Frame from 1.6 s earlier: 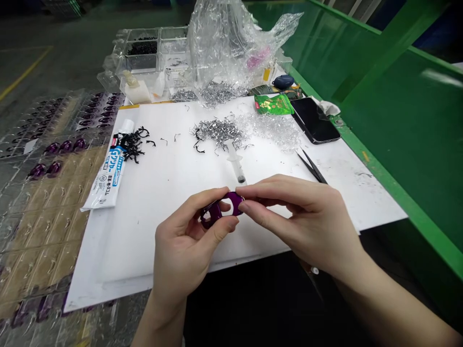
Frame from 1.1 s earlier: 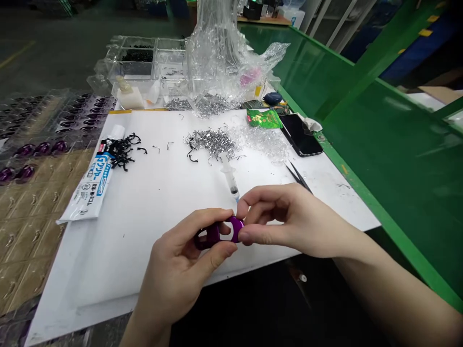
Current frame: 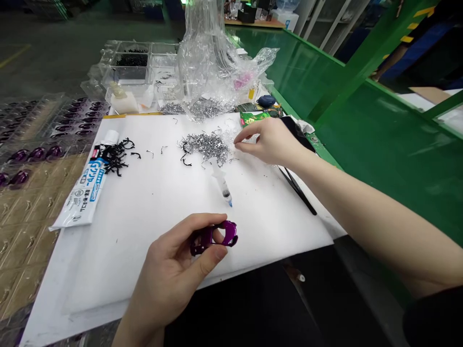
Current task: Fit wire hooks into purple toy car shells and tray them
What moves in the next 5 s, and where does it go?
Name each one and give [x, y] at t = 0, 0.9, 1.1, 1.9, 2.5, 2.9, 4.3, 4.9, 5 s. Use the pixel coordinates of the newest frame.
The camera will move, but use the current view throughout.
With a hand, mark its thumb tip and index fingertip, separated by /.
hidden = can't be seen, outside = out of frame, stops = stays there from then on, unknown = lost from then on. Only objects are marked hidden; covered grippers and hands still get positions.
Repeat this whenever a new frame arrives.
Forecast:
purple toy car shell: [214, 237] [208, 238] [207, 239] [200, 247] [192, 246] [185, 233] [203, 238] [201, 234] [200, 234]
curved black hook: [136, 154] [136, 154] [136, 154] [136, 154] [136, 154] [136, 154] [229, 221] [223, 225] [221, 225]
left hand: [226, 242]/[228, 221] [207, 234]/[224, 221] [208, 236]/[223, 221] [221, 253]/[216, 233] [214, 254]/[196, 256] [201, 234]/[189, 220] [222, 248]/[210, 220] [222, 242]/[211, 221] [223, 243]/[213, 223]
right hand: [240, 146]/[234, 149] [241, 235]/[210, 251] [240, 235]/[211, 258] [221, 257]/[205, 223] [214, 257]/[184, 227] [151, 142]/[157, 147] [227, 231]/[231, 214] [219, 241]/[224, 219] [215, 244]/[221, 221]

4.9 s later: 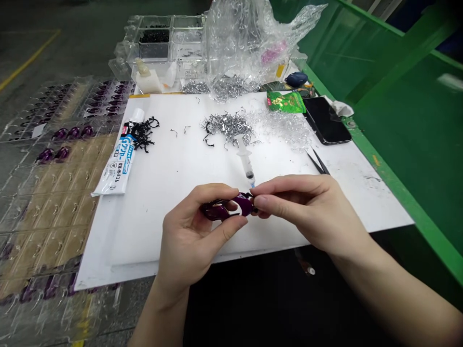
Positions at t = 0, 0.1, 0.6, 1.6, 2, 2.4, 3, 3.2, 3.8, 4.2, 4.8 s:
purple toy car shell: [229, 206] [227, 206] [229, 209] [227, 208] [230, 218] [230, 221] [232, 223] [232, 221] [234, 220] [233, 222] [229, 218]
curved black hook: [252, 199] [250, 199] [253, 205] [248, 203] [256, 215] [255, 217] [258, 220] [258, 218] [260, 218] [260, 220] [257, 215]
left hand: [248, 217]/[240, 193] [248, 218]/[241, 196] [246, 217]/[245, 191] [243, 213]/[246, 194] [249, 228]/[247, 202] [249, 233]/[249, 209] [251, 240]/[252, 210] [251, 238]/[253, 211] [252, 235]/[253, 208] [251, 234]/[252, 207] [248, 230]/[246, 202]
right hand: [248, 214]/[253, 193] [244, 216]/[250, 194] [250, 215]/[242, 194] [244, 219]/[244, 194] [251, 231]/[250, 194] [254, 235]/[249, 213] [254, 243]/[252, 213] [255, 242]/[249, 204] [254, 246]/[258, 205] [253, 247]/[256, 211] [245, 239]/[252, 212]

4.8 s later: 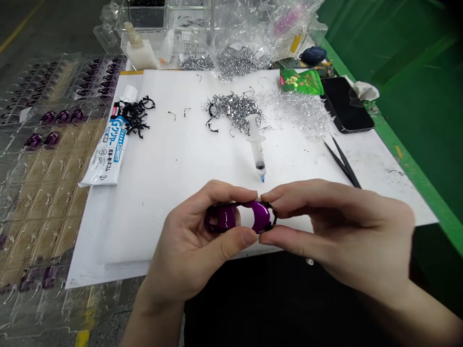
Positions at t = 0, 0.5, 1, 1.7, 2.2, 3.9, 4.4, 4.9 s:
clear syringe with blue tip: [257, 151] [257, 151] [257, 151] [257, 151] [257, 151] [257, 151] [257, 151] [280, 134]
curved black hook: [274, 215] [266, 210] [267, 214] [269, 213] [261, 211] hidden hidden hidden
left hand: [262, 232]/[261, 198] [255, 223]/[254, 193] [260, 225]/[260, 199] [258, 226]/[239, 216] [255, 222]/[231, 230] [51, 133]/[40, 125] outside unknown
right hand: [257, 241]/[272, 212] [257, 237]/[266, 207] [259, 232]/[265, 197] [265, 227]/[303, 145] [260, 230]/[257, 166] unknown

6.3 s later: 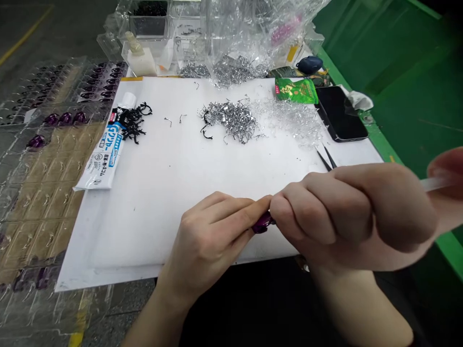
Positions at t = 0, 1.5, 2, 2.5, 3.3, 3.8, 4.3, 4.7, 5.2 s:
purple toy car shell: [262, 223] [255, 224] [226, 201] [220, 201] [240, 208] [234, 200] [234, 201] [235, 211] [232, 212]
clear syringe with blue tip: [362, 198] outside [247, 163] stops
left hand: [257, 216]/[286, 210] [249, 219]/[277, 205] [232, 203]/[245, 191] [221, 200]/[250, 185] [242, 214]/[249, 192] [245, 214]/[238, 181] [244, 215]/[238, 185] [247, 226]/[244, 195] [244, 223]/[247, 197]
right hand: [434, 141]/[389, 233] outside/[435, 103] [252, 163]/[243, 152] [228, 142]/[230, 155] [272, 204]/[265, 205] [248, 200]/[261, 179] [258, 206]/[247, 194] [255, 219]/[246, 207] [262, 218]/[251, 201]

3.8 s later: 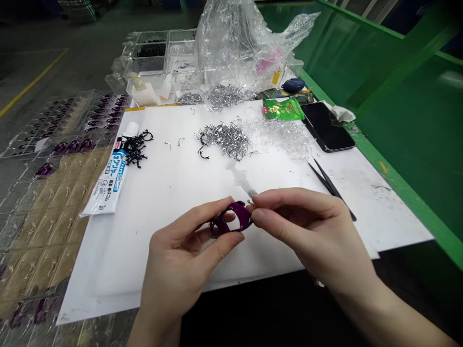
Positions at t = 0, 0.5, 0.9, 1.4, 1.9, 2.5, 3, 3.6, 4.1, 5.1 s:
purple toy car shell: [231, 219] [230, 221] [232, 230] [230, 231] [226, 223] [227, 224] [229, 226] [221, 220] [222, 222] [223, 240]
left hand: [243, 231]/[233, 201] [242, 232]/[234, 204] [246, 243]/[239, 213] [243, 241]/[243, 215] [234, 227]/[235, 206] [232, 228]/[239, 205] [230, 228]/[243, 210] [236, 227]/[228, 204] [237, 229]/[231, 204] [243, 255]/[238, 225]
right hand: [244, 219]/[251, 202] [253, 224]/[241, 214] [251, 237]/[241, 227] [258, 236]/[247, 219] [256, 151]/[245, 154] [260, 153]/[255, 144] [267, 223]/[254, 230] [239, 222]/[246, 198] [246, 220]/[233, 202] [242, 257]/[236, 227]

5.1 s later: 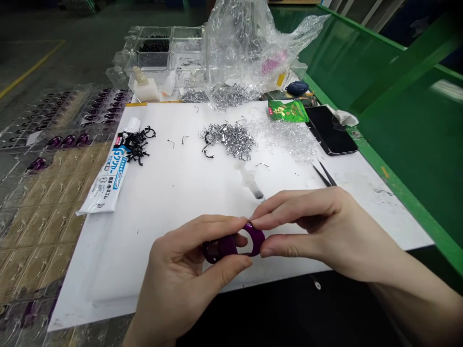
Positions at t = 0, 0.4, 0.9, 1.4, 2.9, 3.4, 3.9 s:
purple toy car shell: [234, 243] [227, 251] [221, 236] [219, 235] [227, 231] [228, 233] [225, 238]
curved black hook: [208, 152] [208, 152] [208, 152] [210, 157] [248, 216] [250, 227] [253, 236]
left hand: [254, 258]/[251, 227] [252, 265]/[246, 230] [230, 240]/[238, 212] [230, 239]/[238, 211] [240, 238]/[237, 211] [235, 232]/[243, 207] [237, 243]/[236, 209]
right hand: [254, 260]/[249, 229] [249, 268]/[242, 229] [208, 135]/[197, 138] [214, 153]/[212, 163] [246, 250]/[244, 221] [248, 233]/[246, 225] [249, 254]/[247, 191]

